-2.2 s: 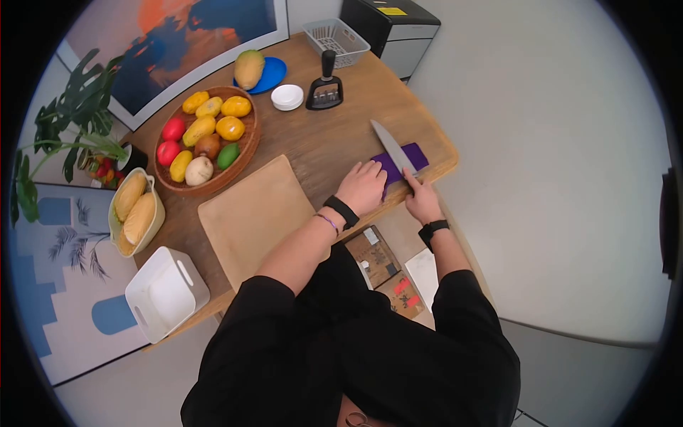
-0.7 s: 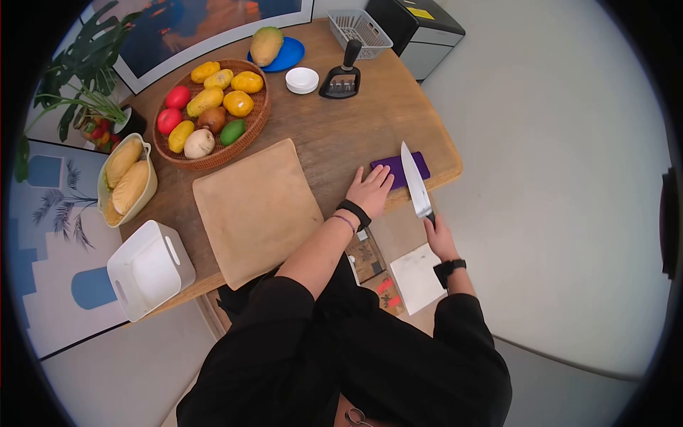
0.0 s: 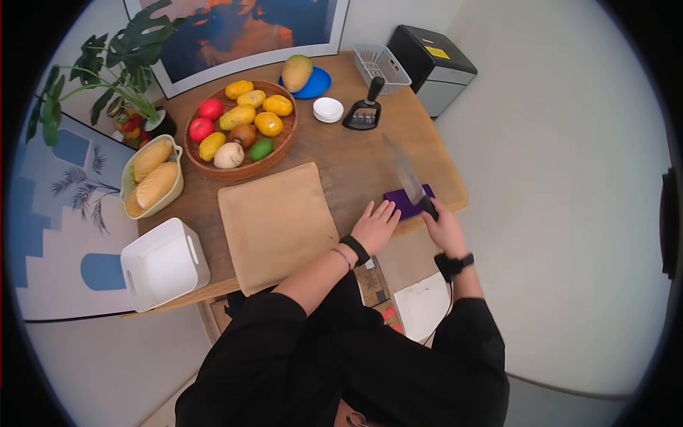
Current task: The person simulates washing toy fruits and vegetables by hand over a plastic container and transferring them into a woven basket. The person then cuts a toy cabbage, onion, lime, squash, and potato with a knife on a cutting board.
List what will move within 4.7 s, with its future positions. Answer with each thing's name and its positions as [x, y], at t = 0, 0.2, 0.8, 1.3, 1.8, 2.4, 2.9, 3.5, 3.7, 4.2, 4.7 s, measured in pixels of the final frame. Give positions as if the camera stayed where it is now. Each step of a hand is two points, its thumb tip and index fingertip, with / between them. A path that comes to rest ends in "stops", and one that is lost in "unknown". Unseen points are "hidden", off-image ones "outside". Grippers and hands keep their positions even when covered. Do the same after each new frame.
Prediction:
black-handled kitchen knife: [412, 184] [390, 152] [373, 140] [370, 123] [366, 111] [371, 122] stops
left hand: [387, 233]/[396, 210] [357, 252]/[364, 224] [274, 271]/[262, 250] [274, 268]/[262, 249] [271, 268]/[259, 249] [239, 211]/[284, 195] [239, 193]/[240, 177] [316, 249]/[302, 205] [260, 224]/[256, 208] [290, 263]/[298, 258] [292, 268]/[293, 260]
right hand: [425, 214]/[430, 200] [397, 175]/[402, 166] [376, 164]/[383, 158] [377, 140]/[381, 136] [369, 136]/[376, 127] [301, 225]/[297, 202] [316, 251]/[254, 219] [324, 194]/[293, 196] [310, 249]/[284, 247] [296, 264]/[289, 255] [292, 260]/[287, 253]

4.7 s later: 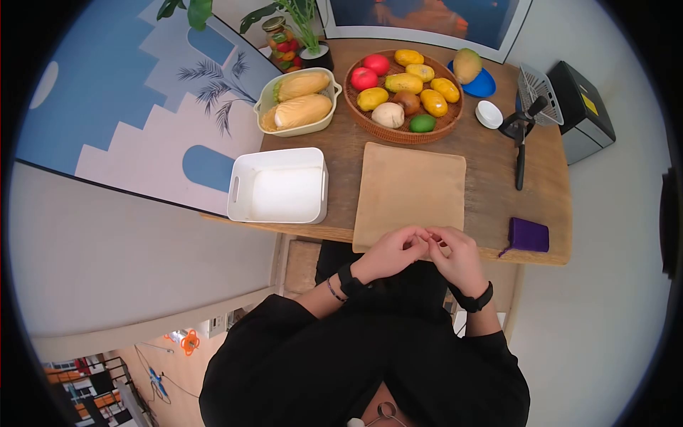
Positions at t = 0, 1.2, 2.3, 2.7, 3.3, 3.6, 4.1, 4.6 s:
small green-tipped toy cabbage: [301, 85] [301, 85] [302, 80] [467, 80] [485, 73] stops
large yellow toy cabbage: [301, 112] [301, 112] [301, 112] [301, 112] [301, 112] [301, 112] [284, 121] [363, 50]
left hand: [426, 248]/[428, 240] [395, 225]/[394, 222] [395, 230]/[395, 225] [398, 226]/[399, 222] stops
right hand: [432, 241]/[430, 232] [326, 93]/[319, 82] [311, 86]/[311, 61] [466, 88]/[484, 80] [473, 89]/[482, 76] [428, 69]/[427, 64] [299, 137]/[293, 103] [366, 67]/[372, 44]

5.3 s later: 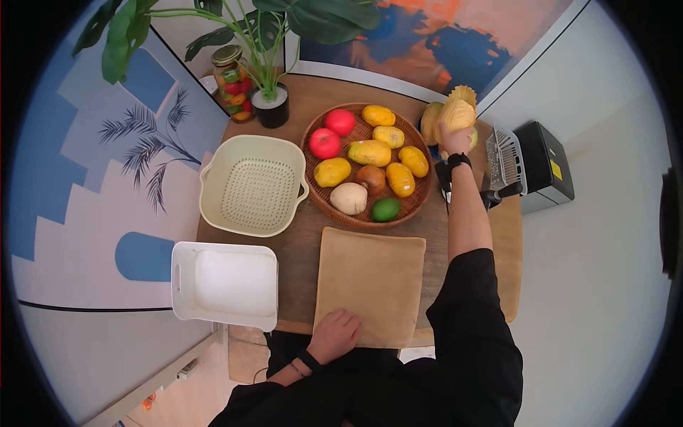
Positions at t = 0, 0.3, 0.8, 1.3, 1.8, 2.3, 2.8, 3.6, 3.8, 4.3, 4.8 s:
pale green plastic colander: [253, 186] [253, 186] [253, 186] [253, 186] [253, 186] [253, 188] [231, 187] [251, 181] [248, 176] [247, 196] [247, 196]
left hand: [359, 326]/[358, 323] [356, 328]/[356, 325] [322, 335]/[322, 323] [315, 348]/[310, 332] [272, 342]/[263, 334] [225, 250]/[240, 222] [228, 257]/[213, 227] [237, 221]/[223, 207] [239, 207]/[221, 202] [254, 254]/[238, 233] [249, 310]/[240, 306]
right hand: [438, 123]/[470, 130] [430, 133]/[458, 126] outside unknown

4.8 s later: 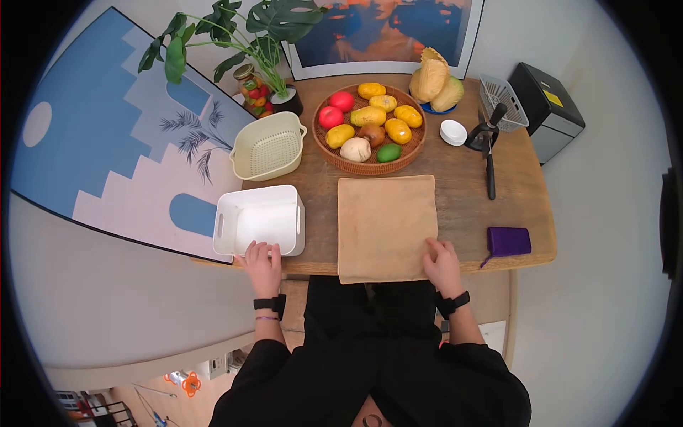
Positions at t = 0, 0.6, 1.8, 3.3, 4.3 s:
white plastic tub: [259, 221] [263, 208] stops
left hand: [278, 248]/[271, 247] [279, 220]/[270, 218] [296, 156]/[290, 154] [362, 260]/[356, 236] [370, 158]/[357, 140]
right hand: [428, 254]/[430, 240] [425, 259]/[428, 242] [423, 258]/[428, 239] [405, 261]/[413, 238] [434, 235]/[433, 227]

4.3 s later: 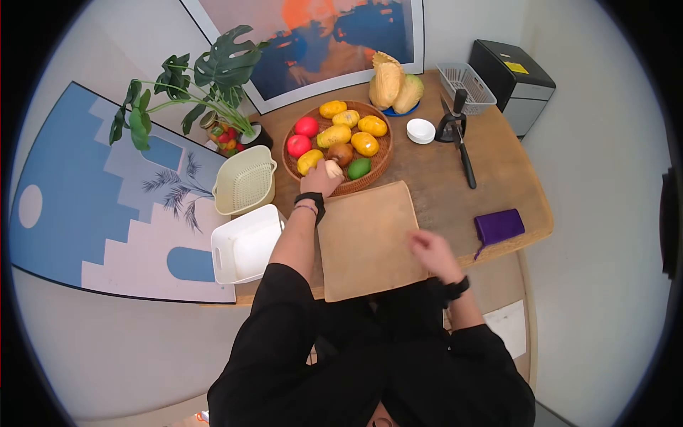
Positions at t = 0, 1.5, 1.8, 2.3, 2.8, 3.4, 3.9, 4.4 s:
black-handled kitchen knife: [462, 148] [478, 214] [461, 225] [411, 247] [350, 252] [343, 257] stops
white toy onion: [331, 170] [362, 225] [357, 235] [347, 251] [348, 257] stops
left hand: [341, 178]/[326, 163] [375, 237]/[365, 210] [369, 245]/[349, 215] [361, 262]/[340, 235] [360, 261]/[346, 239] [345, 262]/[347, 242] [334, 253]/[348, 245] [333, 255]/[346, 247]
right hand: [415, 241]/[414, 232] [468, 230]/[474, 218] [451, 220]/[462, 201] [405, 249]/[418, 215] [368, 277]/[368, 246] [363, 284]/[360, 252] stops

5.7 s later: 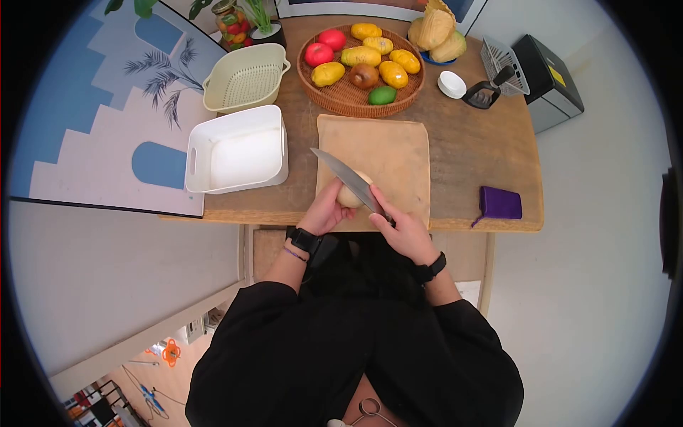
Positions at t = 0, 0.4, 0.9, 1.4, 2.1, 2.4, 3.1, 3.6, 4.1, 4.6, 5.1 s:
white toy onion: [353, 190] [351, 195] [355, 194] [356, 197] [360, 202] [358, 196] [351, 197] [352, 190] [350, 187] [351, 183] [350, 190]
left hand: [342, 177]/[358, 180] [338, 175]/[356, 179] [349, 180]/[362, 179] [352, 186]/[359, 182] [363, 197]/[364, 186] [361, 203]/[361, 177] [342, 182]/[355, 179] [342, 177]/[358, 174] [335, 174]/[350, 170] [334, 170]/[352, 168] [328, 167]/[352, 166]

